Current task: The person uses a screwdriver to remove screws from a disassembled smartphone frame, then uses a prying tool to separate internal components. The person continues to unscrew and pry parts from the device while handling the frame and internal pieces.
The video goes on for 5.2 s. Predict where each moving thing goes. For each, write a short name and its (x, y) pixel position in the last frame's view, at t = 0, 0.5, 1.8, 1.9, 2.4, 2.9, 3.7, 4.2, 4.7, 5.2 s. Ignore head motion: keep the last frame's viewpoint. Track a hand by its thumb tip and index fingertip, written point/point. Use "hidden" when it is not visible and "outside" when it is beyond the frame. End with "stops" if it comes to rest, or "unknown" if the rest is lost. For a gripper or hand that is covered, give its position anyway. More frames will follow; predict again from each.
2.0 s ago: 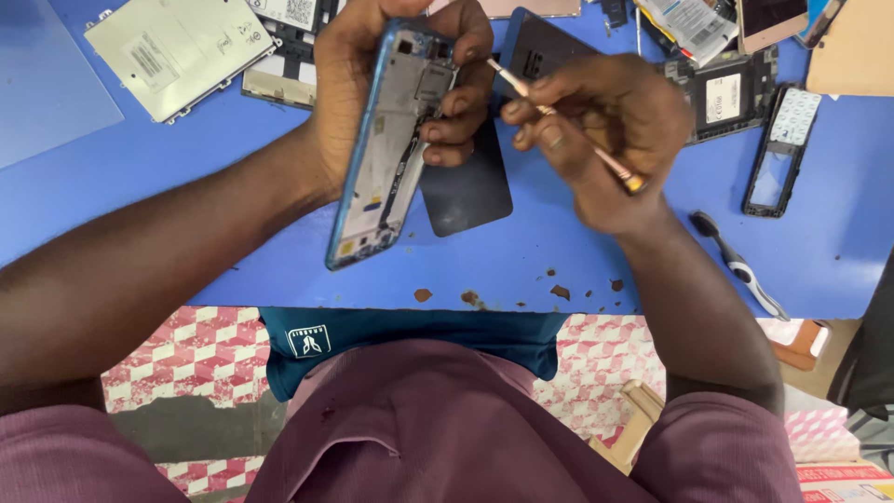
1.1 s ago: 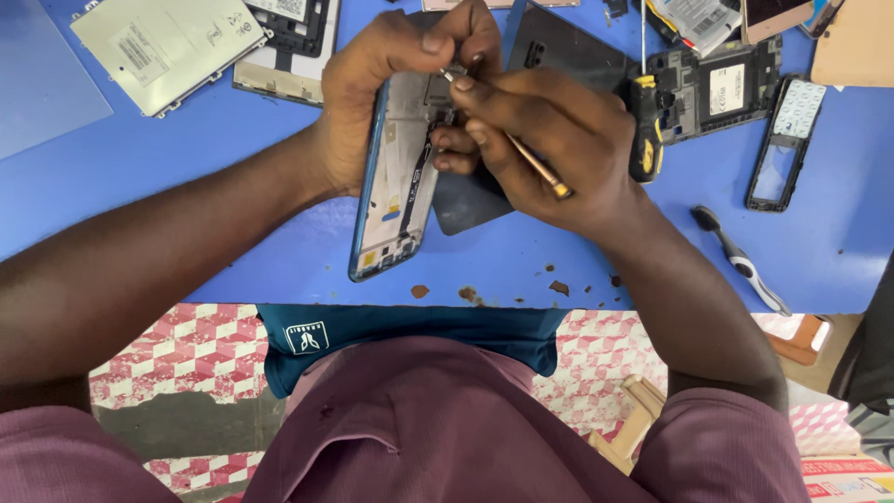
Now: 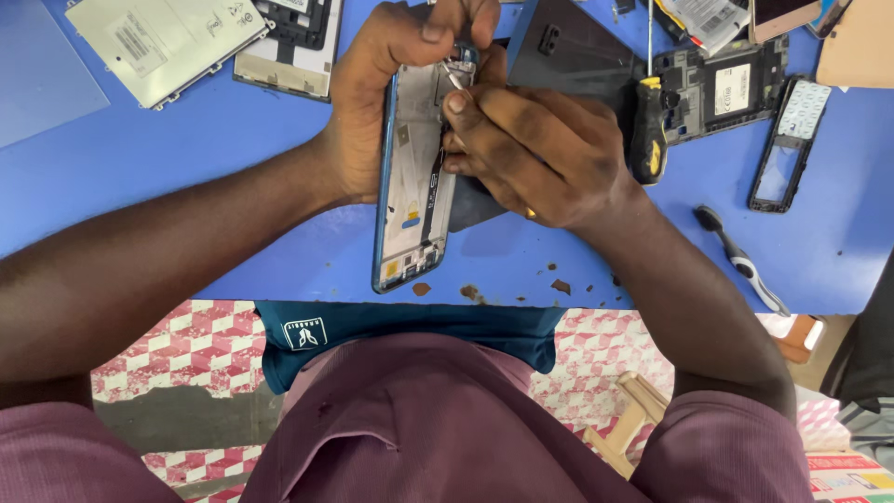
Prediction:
blue-edged smartphone frame: (418, 165) (422, 166) (420, 168) (418, 169) (427, 173) (433, 186) (422, 181) (423, 190) stops
copper precision screwdriver: (490, 144) (490, 148) (496, 150) (494, 150) (496, 156) (513, 112) (502, 167) (501, 150) (505, 176) (497, 180)
black flex ribbon cable: (432, 193) (434, 191) (433, 195) (432, 195) (437, 200) (436, 205) (434, 213) stops
left hand: (423, 27)/(473, 60) (432, 45)/(474, 66) (434, 42)/(469, 108) (431, 38)/(464, 122) (441, 58)/(478, 66) (458, 69)/(489, 88) (440, 67)/(477, 72) (458, 85)/(476, 90) (443, 79)/(478, 73) (446, 86)/(476, 84)
right hand: (442, 148)/(451, 101) (458, 137)/(455, 101) (442, 148)/(458, 112) (449, 145)/(456, 111) (442, 138)/(459, 117) (456, 137)/(483, 113) (482, 163)/(459, 130) (458, 153)/(472, 116) (487, 169)/(473, 142) (463, 167)/(469, 140)

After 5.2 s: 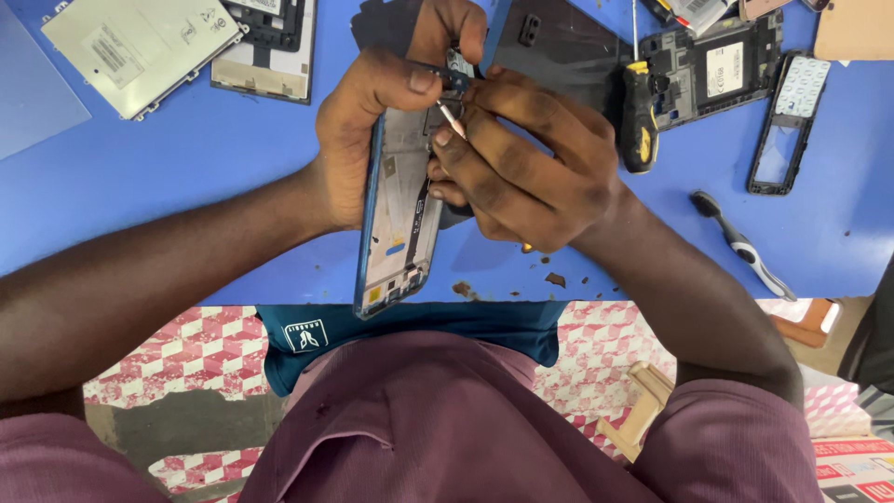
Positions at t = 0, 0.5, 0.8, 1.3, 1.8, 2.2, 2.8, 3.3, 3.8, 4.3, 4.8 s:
blue-edged smartphone frame: (404, 189) (402, 194) (402, 192) (400, 191) (401, 191) (399, 192) (400, 191) (398, 187) (415, 161) (417, 168) (413, 168)
copper precision screwdriver: (483, 175) (496, 178) (491, 178) (487, 174) (496, 174) (491, 173) (501, 163) (518, 137) (536, 139) (524, 141) (522, 145)
tiny metal phone component: hidden hidden hidden hidden hidden hidden (460, 67) (462, 63) (485, 57) stops
left hand: (423, 81)/(456, 78) (428, 79)/(463, 76) (427, 79)/(463, 78) (417, 78)/(457, 77) (424, 79)/(463, 76) (423, 76)/(461, 77) (423, 75)/(458, 73) (428, 60)/(459, 79) (445, 42)/(465, 61) (464, 53)/(475, 76) (462, 54)/(469, 79)
right hand: (449, 163)/(452, 135) (467, 171)/(449, 146) (461, 175)/(445, 145) (466, 170)/(450, 138) (469, 170)/(450, 141) (472, 165)/(450, 140) (463, 150)/(462, 132) (450, 135)/(480, 111) (464, 133)/(494, 113) (465, 129)/(489, 117) (463, 128)/(483, 121)

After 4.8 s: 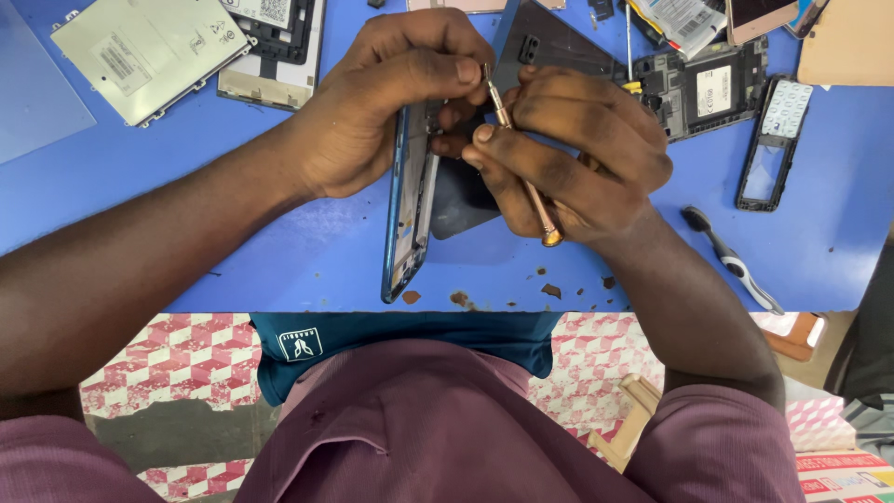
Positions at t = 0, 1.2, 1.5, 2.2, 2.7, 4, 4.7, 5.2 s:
blue-edged smartphone frame: (413, 179) (368, 167) (332, 126) (399, 151) (421, 178) (429, 154) (381, 93) (359, 82)
copper precision screwdriver: (521, 159) (543, 119) (510, 164) (535, 98) (496, 123) (506, 107) (550, 105) (572, 115)
black flex ribbon cable: hidden hidden (349, 161) (415, 171) (437, 195) (465, 171) (458, 122) (462, 131)
tiny metal phone component: (486, 70) (455, 153) hidden hidden hidden hidden hidden hidden
left hand: (464, 70)/(470, 94) (428, 52)/(431, 81) outside/(386, 45) (377, 20)/(453, 25) (427, 79)/(462, 38) (418, 92)/(456, 59) outside/(419, 23) outside/(392, 33)
right hand: (463, 141)/(484, 135) (494, 108)/(496, 91) (472, 153)/(467, 147) (481, 135)/(487, 87) (451, 141)/(454, 117) (490, 109)/(481, 102) (490, 118)/(513, 112) (516, 119)/(543, 120)

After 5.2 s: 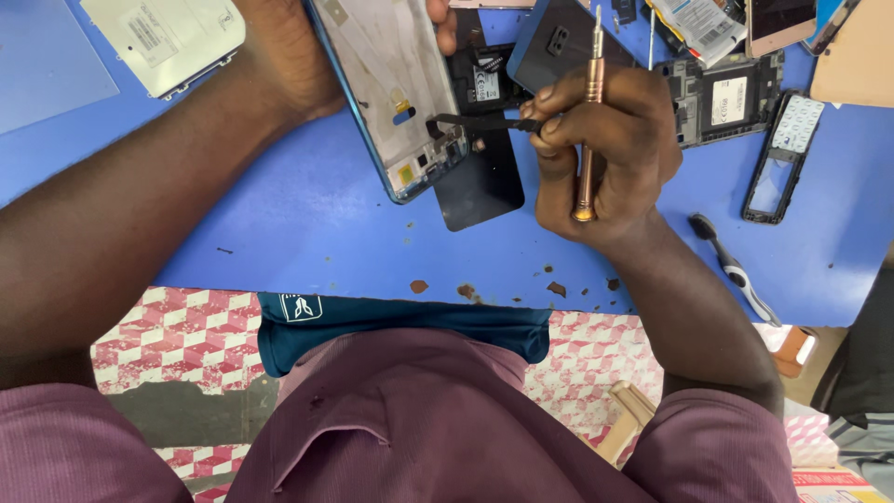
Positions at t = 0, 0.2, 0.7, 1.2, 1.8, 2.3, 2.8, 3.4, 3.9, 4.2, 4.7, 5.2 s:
blue-edged smartphone frame: (380, 70) (376, 67) (366, 59) (371, 67) (376, 70) (382, 62) (376, 59) (368, 34) (374, 58) (404, 56) (455, 132) (455, 133)
copper precision screwdriver: (591, 115) (594, 117) (633, 117) (578, 97) (560, 86) (543, 161) (539, 150) (529, 153) (548, 123) (581, 85) (637, 57) (676, 49)
black flex ribbon cable: (485, 123) (486, 123) (533, 132) (497, 147) (495, 145) (496, 171) stops
left hand: outside/(415, 24) outside/(407, 22) outside/(396, 3) outside/(411, 6) outside/(418, 21) outside outside outside outside outside (473, 33)/(533, 30) (501, 111)/(516, 46)
right hand: (535, 116)/(562, 118) (538, 126)/(564, 123) (583, 140)/(612, 120) (557, 119)/(564, 99) (527, 92)/(528, 84) (518, 142)/(511, 117) (504, 137)/(495, 127) (494, 146)/(481, 141) (500, 157)/(506, 118) (522, 103)/(549, 73) (573, 50)/(607, 31) (668, 48)/(633, 0)

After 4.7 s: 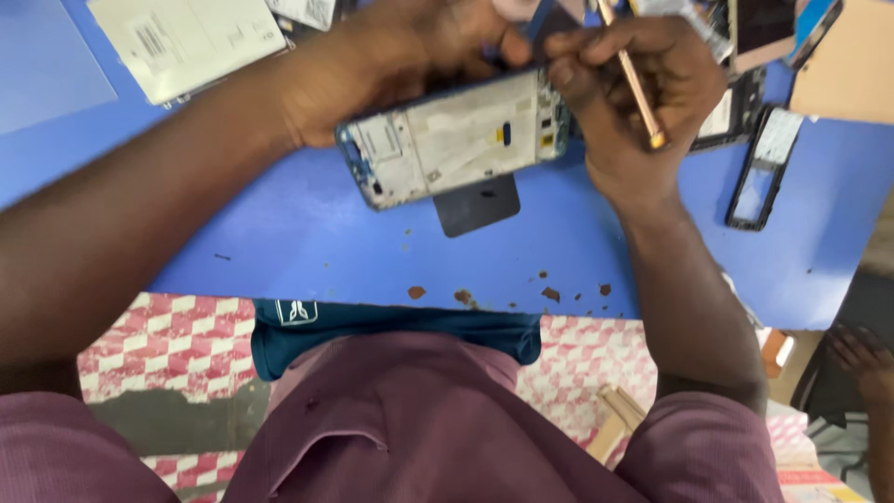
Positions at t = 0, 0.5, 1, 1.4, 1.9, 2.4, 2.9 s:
blue-edged smartphone frame: (454, 140) (454, 140) (438, 138) (435, 136) (430, 139) stops
copper precision screwdriver: (630, 70) (668, 64) (585, 111) (592, 94) (589, 94) (589, 90) (601, 83)
left hand: (477, 46)/(531, 42) (498, 120)/(514, 57) (489, 111)/(492, 57) (486, 108)/(491, 56) (478, 106)/(484, 60) (478, 109)/(480, 74) (482, 115)/(486, 75)
right hand: (568, 62)/(602, 44) (661, 63)/(627, 16) (569, 99)/(572, 83) (575, 81)/(573, 73) (569, 84)/(572, 77) (567, 85)/(566, 78) (582, 79)/(581, 72)

